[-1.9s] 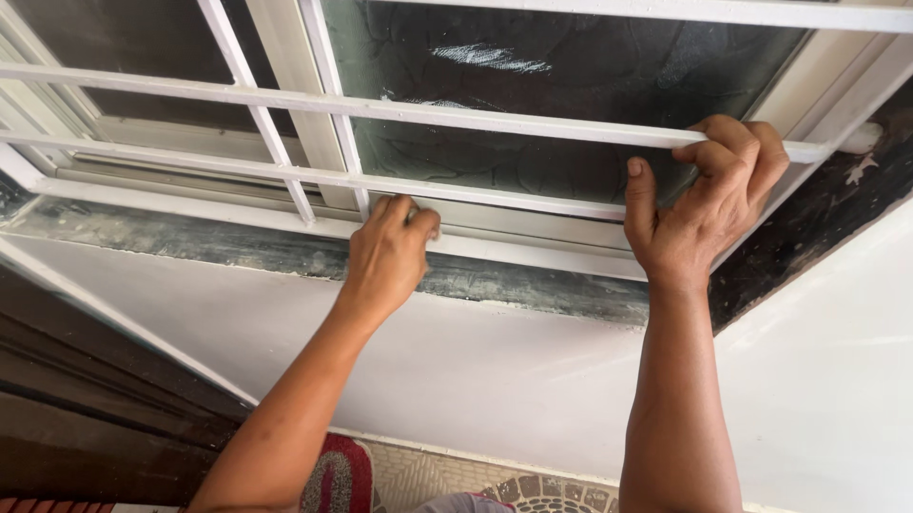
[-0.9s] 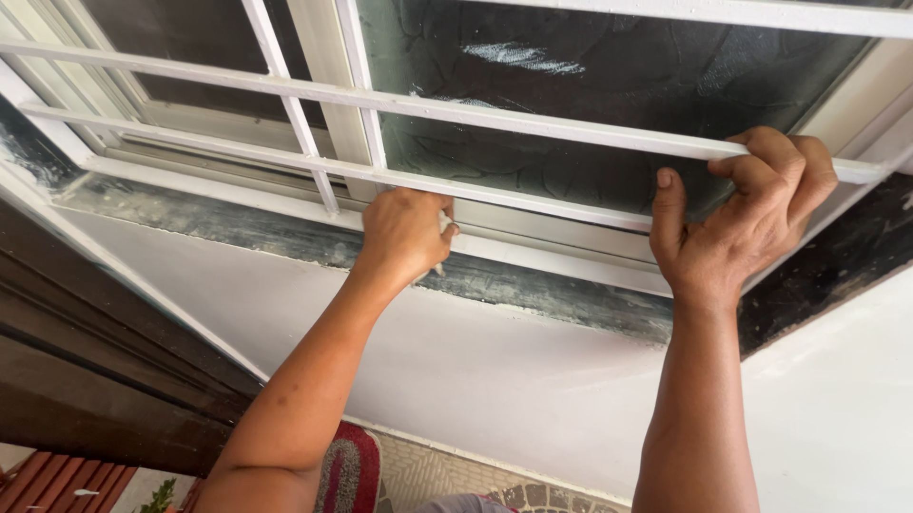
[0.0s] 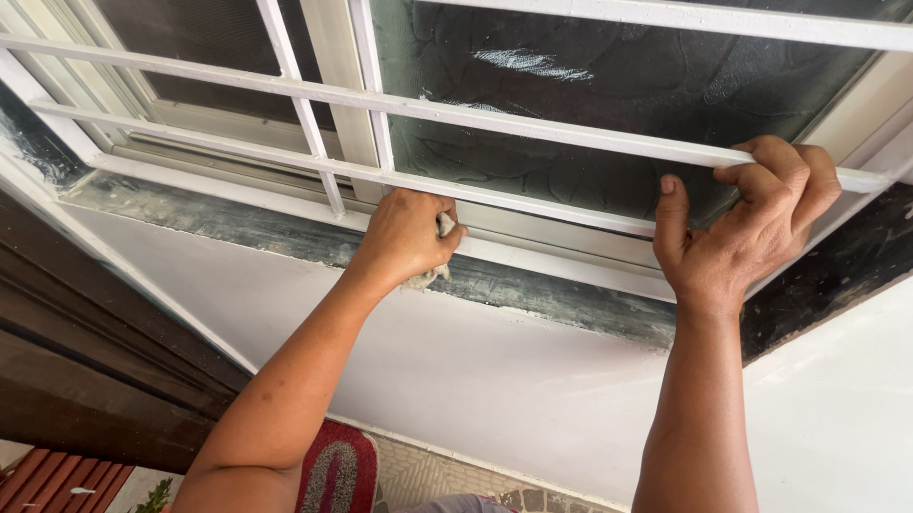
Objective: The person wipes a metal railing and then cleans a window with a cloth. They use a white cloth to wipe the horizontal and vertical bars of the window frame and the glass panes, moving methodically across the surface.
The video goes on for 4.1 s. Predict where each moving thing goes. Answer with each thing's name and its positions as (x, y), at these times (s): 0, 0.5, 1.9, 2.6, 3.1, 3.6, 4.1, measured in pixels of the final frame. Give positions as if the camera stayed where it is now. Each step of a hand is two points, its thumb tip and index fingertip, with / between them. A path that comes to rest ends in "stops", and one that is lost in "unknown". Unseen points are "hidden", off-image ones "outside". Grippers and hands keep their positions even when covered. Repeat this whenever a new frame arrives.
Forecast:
small off-white cloth: (438, 249) (453, 218) (507, 217) (400, 198) (412, 175) (471, 204) (511, 207)
left hand: (460, 232)/(448, 225) (459, 233)/(458, 230) (504, 215)/(506, 223) (398, 176)/(391, 172) (413, 192)/(407, 172) (450, 195)/(458, 198) (496, 213)/(509, 203)
right hand: (689, 176)/(731, 180) (688, 171)/(728, 165) (662, 166)/(715, 146) (612, 149)/(674, 135) (601, 130)/(652, 120) (618, 139)/(655, 130) (631, 147)/(662, 135)

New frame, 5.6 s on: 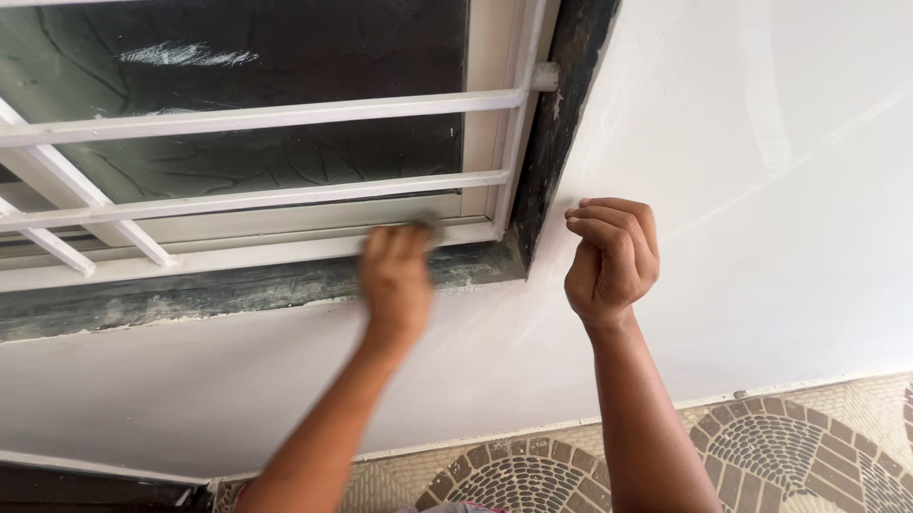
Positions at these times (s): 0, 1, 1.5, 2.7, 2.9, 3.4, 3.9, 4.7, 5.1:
small off-white cloth: (422, 231) (404, 255) (577, 256) (707, 85) (665, 135) (665, 174) (638, 201) (544, 233) (632, 250)
left hand: (425, 243)/(440, 232) (377, 273)/(404, 251) (565, 253)/(577, 246) (542, 107)/(517, 122) (540, 103)/(514, 117) (545, 109)/(516, 119) (554, 98)/(528, 105) (560, 107)/(540, 106) (564, 112)/(542, 111)
right hand: (597, 219)/(574, 220) (678, 261)/(659, 250) (626, 286)/(614, 278) (703, 112)/(700, 100) (661, 146)/(655, 122) (671, 182)/(665, 167) (645, 226)/(644, 206) (566, 259)/(546, 238) (646, 274)/(631, 249)

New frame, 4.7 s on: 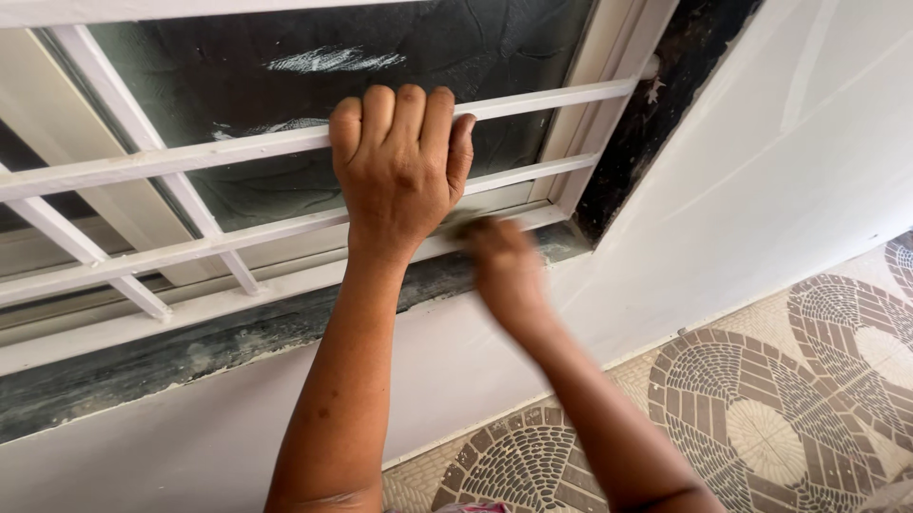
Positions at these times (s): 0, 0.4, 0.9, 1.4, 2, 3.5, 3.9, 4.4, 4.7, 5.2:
small off-white cloth: (465, 227) (548, 222) (547, 198) (550, 199) (525, 205) hidden (431, 179) outside outside outside
left hand: (461, 109)/(437, 109) (466, 114)/(440, 114) (467, 99)/(447, 92) (454, 106)/(430, 102) (440, 107)/(416, 100) (50, 260)/(49, 231) (53, 263)/(47, 230) outside outside (56, 325)/outside
right hand: (492, 246)/(469, 231) (565, 240)/(547, 221) (559, 214)/(542, 210) (560, 216)/(543, 207) (543, 219)/(527, 208) (208, 240)/(179, 225) (430, 193)/(420, 178) outside outside (119, 298)/(102, 314)

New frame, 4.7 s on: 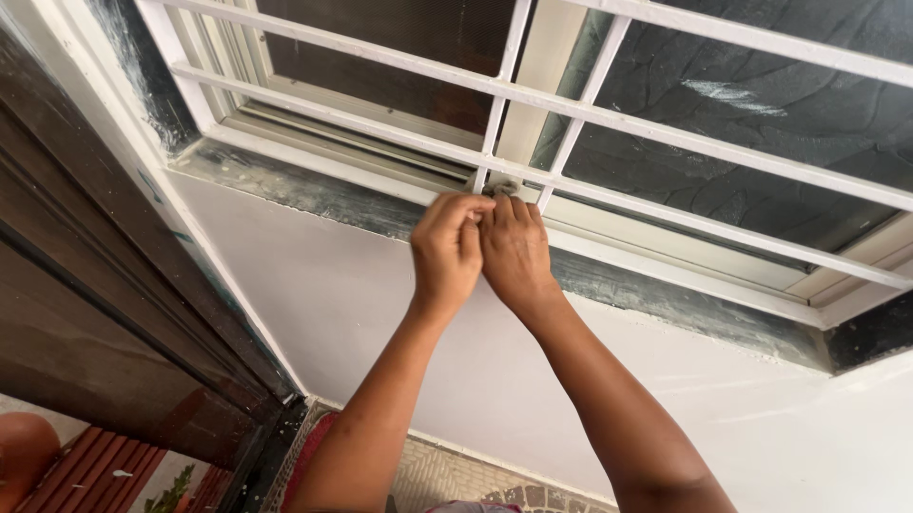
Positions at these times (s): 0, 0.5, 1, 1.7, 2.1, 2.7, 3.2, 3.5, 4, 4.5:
small off-white cloth: (505, 191) (542, 215) (588, 210) (555, 211) (425, 129) (541, 171) (345, 63) (368, 56) (344, 47) (320, 37)
left hand: (469, 211)/(485, 195) (559, 250)/(549, 228) (585, 243)/(606, 222) (537, 215)/(570, 197) (434, 147)/(451, 135) (539, 202)/(542, 193) (336, 69)/(335, 55) (340, 60)/(339, 59) (524, 142)/(541, 131) (316, 42)/(320, 36)
right hand: (488, 224)/(489, 210) (634, 258)/(628, 262) (666, 176)/(697, 154) (681, 161)/(683, 140) (683, 159)/(686, 146) (685, 167)/(689, 154) (670, 176)/(681, 156) (674, 178)/(687, 161) (622, 169)/(630, 161) (617, 165)/(629, 155)

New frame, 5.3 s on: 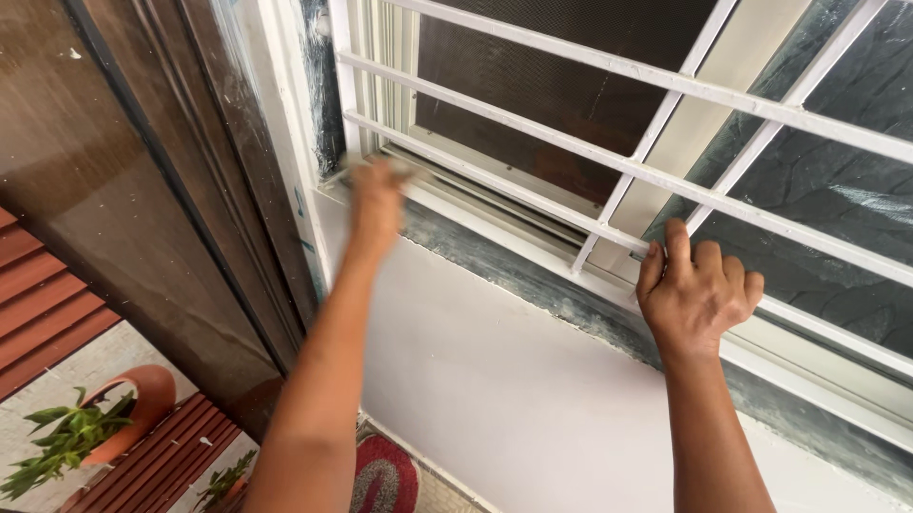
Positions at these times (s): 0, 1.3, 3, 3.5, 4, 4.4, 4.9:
small off-white cloth: (374, 171) (340, 47) (340, 81) (334, 68) (317, 91) (304, 108) outside
left hand: (406, 188)/(416, 181) (363, 73)/(376, 47) (326, 104)/(351, 73) (364, 90)/(348, 48) outside (325, 141)/(329, 127) (327, 8)/outside
right hand: (661, 242)/(675, 234) (653, 230)/(664, 219) (650, 218)/(661, 206) (482, 160)/(469, 117) (417, 118)/(447, 74) (411, 81)/(451, 47) (413, 72)/(454, 58)

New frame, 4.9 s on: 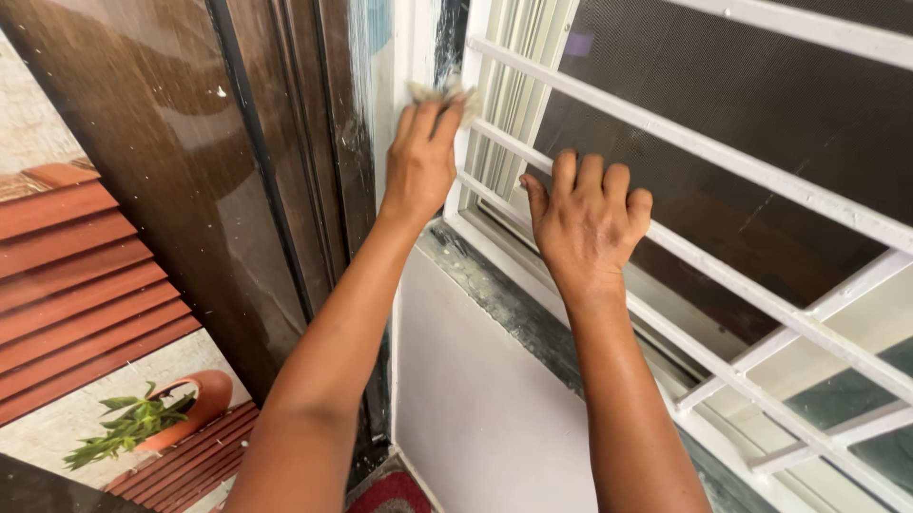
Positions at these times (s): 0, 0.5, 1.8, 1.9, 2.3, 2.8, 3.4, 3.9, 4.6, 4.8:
small off-white cloth: (442, 100) (433, 98) (479, 201) (482, 209) (527, 208) (601, 205) (735, 201) (718, 192) (681, 184) (738, 198)
left hand: (452, 121)/(465, 89) (436, 128)/(445, 104) (485, 226)/(492, 203) (500, 234)/(503, 216) (559, 275)/(566, 261) (593, 316)/(603, 306) (703, 196)/(709, 175) (740, 271)/(717, 184) (680, 212)/(701, 193) (757, 251)/(786, 226)
right hand: (528, 179)/(571, 170) (521, 162)/(562, 165) (553, 175)/(595, 174) (541, 179)/(586, 172) (545, 214)/(597, 143) (601, 243)/(596, 196) (906, 244)/(872, 220) outside/(903, 244) (829, 246)/(855, 240) (899, 271)/(900, 250)

